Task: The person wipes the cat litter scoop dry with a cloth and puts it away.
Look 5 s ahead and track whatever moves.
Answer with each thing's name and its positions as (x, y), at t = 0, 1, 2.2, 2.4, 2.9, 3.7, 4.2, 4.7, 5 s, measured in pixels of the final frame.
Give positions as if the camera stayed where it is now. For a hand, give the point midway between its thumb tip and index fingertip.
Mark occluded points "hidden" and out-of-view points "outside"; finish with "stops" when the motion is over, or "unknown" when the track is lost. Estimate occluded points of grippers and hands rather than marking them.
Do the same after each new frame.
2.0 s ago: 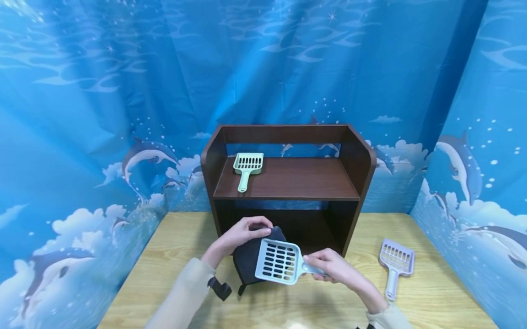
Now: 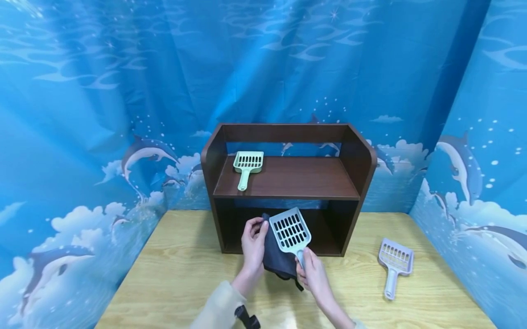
light blue litter scoop: (293, 236) (287, 252) (302, 221) (302, 207) (295, 171) (284, 166) stops
dark gray cloth: (278, 254) (269, 265) (266, 273) (265, 273) (262, 274) (261, 273) (261, 273) (261, 271) (260, 268)
left hand: (264, 221) (273, 221) (267, 240) (266, 240) (263, 240) unknown
right hand: (300, 255) (301, 267) (316, 235) (317, 222) (306, 183) (287, 172) (287, 175) (309, 170) (336, 183)

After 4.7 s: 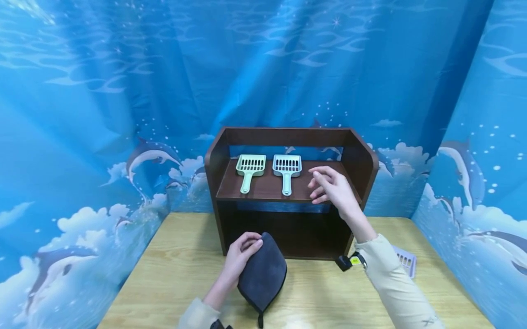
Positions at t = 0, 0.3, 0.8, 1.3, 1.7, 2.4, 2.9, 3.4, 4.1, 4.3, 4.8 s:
lavender litter scoop: (403, 264) (403, 264) (403, 264) (403, 264) (403, 264) (399, 268) (386, 268) (365, 274) (327, 262) (314, 260) (296, 255)
dark gray cloth: (263, 273) (262, 271) (261, 274) (259, 276) (260, 276) (259, 275) (259, 276) (258, 274) (256, 273) (253, 259) (275, 240)
right hand: (311, 173) (338, 186) (385, 222) (403, 272) (409, 285) (405, 282) (399, 286) (379, 298) (338, 278) (323, 274) (303, 262)

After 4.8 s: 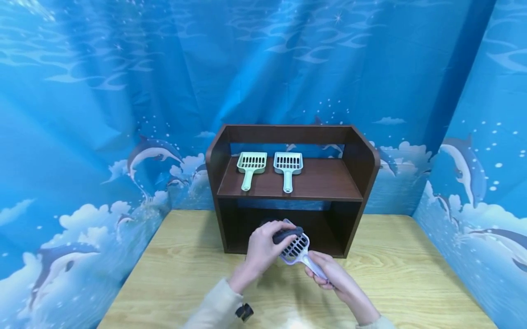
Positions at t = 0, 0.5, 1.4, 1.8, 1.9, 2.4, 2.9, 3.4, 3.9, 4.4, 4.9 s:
lavender litter scoop: (298, 252) (296, 248) (304, 241) (301, 243) (298, 246) (305, 238) (300, 242) (303, 241) (304, 237) (297, 238) (302, 236)
dark gray cloth: (276, 238) (259, 237) (262, 224) (261, 250) (268, 256) (265, 260) (269, 256) (271, 248) (268, 231) (263, 236) (265, 230)
left hand: (294, 233) (294, 234) (288, 241) (289, 232) (288, 225) (284, 231) (288, 225) (286, 215) (306, 235) (289, 215) (301, 234)
right hand: (304, 260) (302, 259) (314, 254) (310, 256) (307, 258) (315, 250) (310, 255) (312, 254) (308, 250) stops

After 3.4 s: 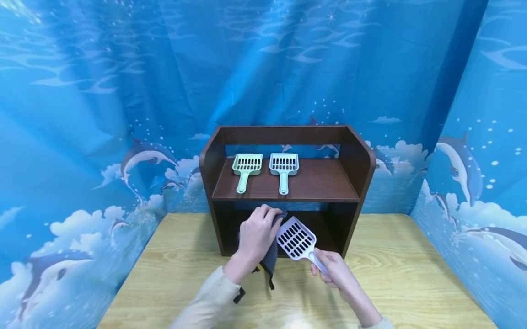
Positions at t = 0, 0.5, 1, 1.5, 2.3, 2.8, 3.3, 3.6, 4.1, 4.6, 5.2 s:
lavender litter scoop: (300, 243) (301, 239) (294, 240) (298, 238) (298, 240) (298, 245) (292, 243) (286, 249) (292, 246) (291, 247) (288, 253)
dark gray cloth: (268, 251) (264, 233) (259, 239) (261, 233) (260, 240) (266, 261) (268, 265) (265, 258) (264, 265) (266, 262) (259, 257)
left hand: (282, 217) (303, 237) (285, 217) (298, 236) (294, 248) (270, 225) (267, 224) (271, 216) (267, 226) (271, 223) (271, 221)
right hand: (309, 256) (304, 252) (300, 252) (300, 252) (305, 255) (309, 259) (307, 260) (301, 265) (305, 261) (305, 260) (304, 266)

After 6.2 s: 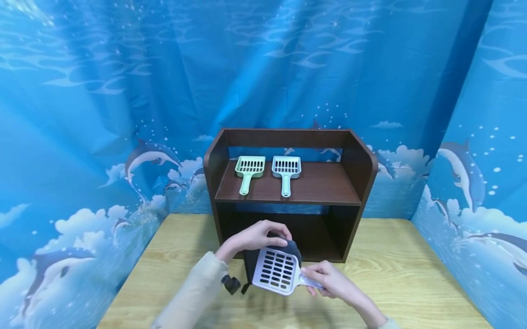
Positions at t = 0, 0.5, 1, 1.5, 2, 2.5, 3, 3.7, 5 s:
lavender litter scoop: (282, 273) (279, 271) (287, 267) (299, 249) (301, 247) (301, 246) (303, 241) (299, 245) (326, 229)
dark gray cloth: (262, 256) (268, 254) (255, 255) (273, 258) (283, 256) (283, 259) (289, 266) (286, 268) (271, 268)
left hand: (289, 244) (295, 246) (281, 234) (274, 226) (273, 226) (273, 228) (276, 231) (277, 230) (268, 237)
right hand: (301, 280) (297, 277) (306, 275) (314, 267) (307, 264) (305, 263) (306, 258) (306, 263) (337, 249)

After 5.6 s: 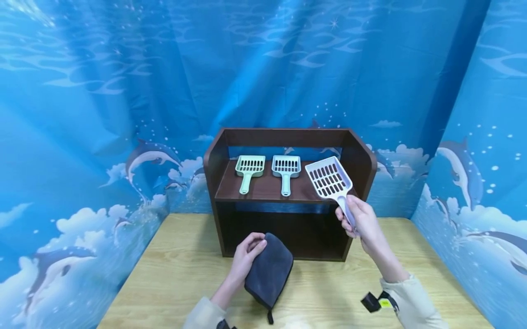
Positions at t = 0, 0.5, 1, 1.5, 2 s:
lavender litter scoop: (333, 184) (324, 169) stops
dark gray cloth: (269, 271) (267, 273) (266, 274) (262, 275) (243, 279)
left hand: (266, 241) (264, 242) (264, 243) (257, 242) (226, 250)
right hand: (343, 202) (328, 177) (325, 177) (332, 183) (337, 181)

